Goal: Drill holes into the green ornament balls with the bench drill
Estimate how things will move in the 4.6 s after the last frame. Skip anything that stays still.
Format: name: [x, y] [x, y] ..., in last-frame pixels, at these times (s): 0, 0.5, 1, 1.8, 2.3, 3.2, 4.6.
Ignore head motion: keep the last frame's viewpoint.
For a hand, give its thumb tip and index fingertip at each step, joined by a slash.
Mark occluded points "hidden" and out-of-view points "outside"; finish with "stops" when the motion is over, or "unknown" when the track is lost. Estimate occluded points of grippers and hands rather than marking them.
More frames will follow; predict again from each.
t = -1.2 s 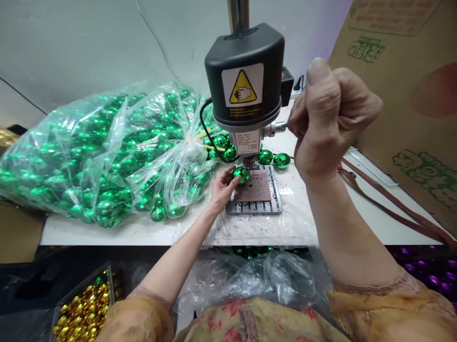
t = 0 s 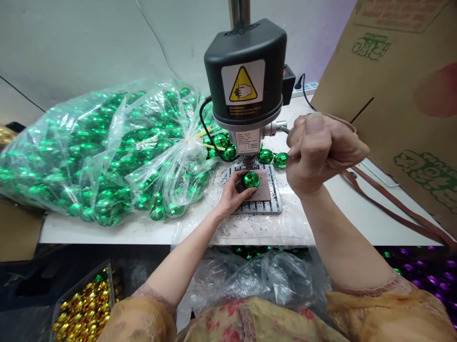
drill press feed lever: [291, 134] [289, 138] [289, 133] [289, 122] [290, 122] [293, 122] [288, 137]
green ornament ball: hidden hidden hidden hidden [227, 147] [246, 179] [251, 180]
left hand: [256, 188]/[248, 173] [256, 188]/[248, 173] [257, 188]/[248, 173] [230, 167]/[236, 160] [234, 155]/[236, 147] [250, 184]/[245, 170] [256, 187]/[248, 172]
right hand: [311, 118]/[305, 160] [298, 139]/[302, 171] unknown

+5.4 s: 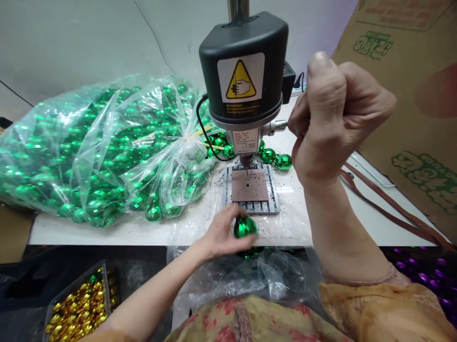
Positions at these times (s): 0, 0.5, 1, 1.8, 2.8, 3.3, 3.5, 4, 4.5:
drill press feed lever: [291, 123] [289, 122] [290, 122] [294, 121] [288, 133] [289, 136] [288, 137] [292, 123] [294, 121]
green ornament ball: [229, 151] [229, 151] [228, 150] [243, 179] [249, 181] [249, 180] [249, 181] [245, 182] [229, 275]
left hand: [255, 234]/[246, 219] [228, 157]/[233, 153] [236, 155]/[235, 147] [247, 186]/[243, 170] [253, 189]/[247, 172] [253, 189]/[247, 172] [253, 190]/[247, 172] [250, 188]/[242, 175] [233, 195]/[235, 195]
right hand: [315, 52]/[301, 123] [321, 59]/[299, 125] [316, 61]/[299, 125] [323, 63]/[303, 127] [309, 127]/[305, 166] [297, 139]/[301, 173] [295, 143]/[299, 174] [315, 55]/[300, 124] [321, 44]/[306, 120]

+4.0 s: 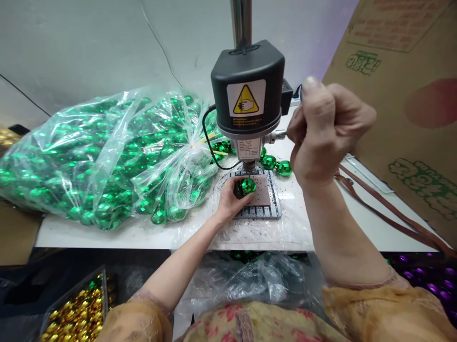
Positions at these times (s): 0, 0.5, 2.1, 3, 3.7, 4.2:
green ornament ball: [248, 186] [232, 277] hidden hidden hidden hidden
green ornament ball: [224, 147] [224, 147] [226, 151] [234, 183] [239, 182] [249, 180]
left hand: [252, 192]/[244, 179] [236, 199]/[238, 199] [239, 160]/[242, 155] [239, 195]/[241, 184] [242, 187]/[237, 174] [249, 189]/[240, 170]
right hand: [307, 80]/[297, 133] [311, 72]/[302, 131] [308, 85]/[294, 134] [313, 83]/[296, 136] [315, 88]/[297, 139] [310, 94]/[297, 142]

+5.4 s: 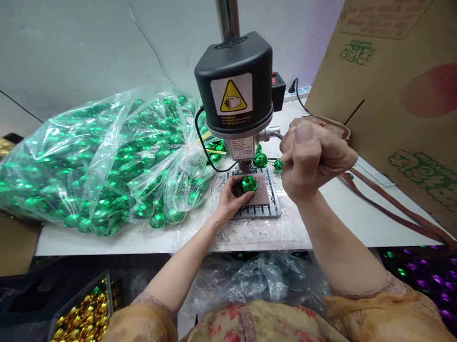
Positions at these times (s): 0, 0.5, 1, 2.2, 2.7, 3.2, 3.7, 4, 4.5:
drill press feed lever: [283, 139] [282, 143] [283, 145] [290, 125] [293, 121] [291, 124] [292, 124] [289, 125] [290, 128]
green ornament ball: [278, 165] [278, 165] [278, 165] [278, 165] [270, 194] [261, 226] [251, 260] [216, 223] [232, 206]
green ornament ball: [260, 161] [260, 161] [260, 161] [260, 161] [246, 187] [237, 205] [231, 217] [213, 195] [215, 190]
right hand: [302, 126]/[293, 165] [292, 146]/[297, 175] [283, 149]/[294, 177] [291, 58]/[292, 121] [293, 61]/[296, 122] [297, 63]/[291, 126] [303, 55]/[293, 125] [301, 59]/[291, 126] [310, 55]/[291, 126]

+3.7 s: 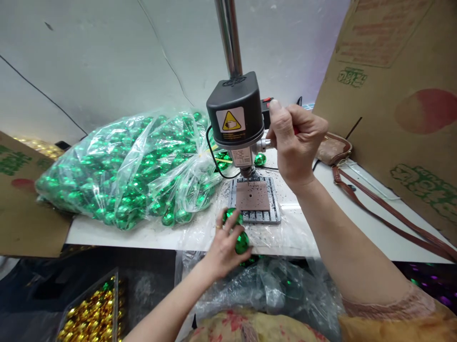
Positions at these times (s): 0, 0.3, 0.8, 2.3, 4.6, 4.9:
green ornament ball: [241, 243] [219, 216] [232, 204] [251, 190] hidden hidden
green ornament ball: [232, 218] [218, 197] [220, 192] stops
left hand: [248, 243]/[245, 231] [232, 222]/[221, 207] [232, 198]/[234, 196] [258, 196]/[249, 183] [239, 294]/[250, 283] [221, 198]/[223, 187]
right hand: [273, 99]/[275, 140] [274, 100]/[274, 142] [275, 101]/[274, 142] [277, 112]/[273, 150] [277, 103]/[275, 140] [273, 103]/[274, 141]

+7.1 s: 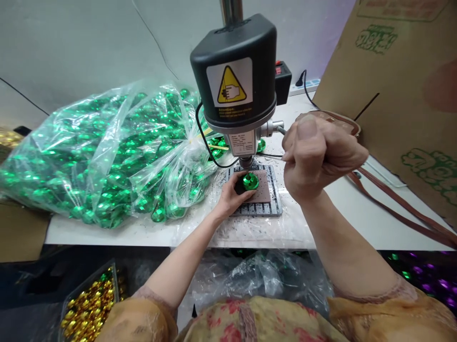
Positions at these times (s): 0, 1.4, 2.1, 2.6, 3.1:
drill press feed lever: [286, 133] [289, 125] [296, 124] [298, 90] [303, 80]
green ornament ball: [250, 181] [233, 199] [253, 279] hidden hidden
left hand: [256, 191]/[248, 173] [241, 196]/[229, 185] [253, 282]/[255, 260] [241, 275]/[247, 267] [207, 215]/[207, 225]
right hand: [305, 118]/[298, 165] [308, 41]/[299, 115] [314, 38]/[297, 119] outside/[288, 88] outside/[278, 57]

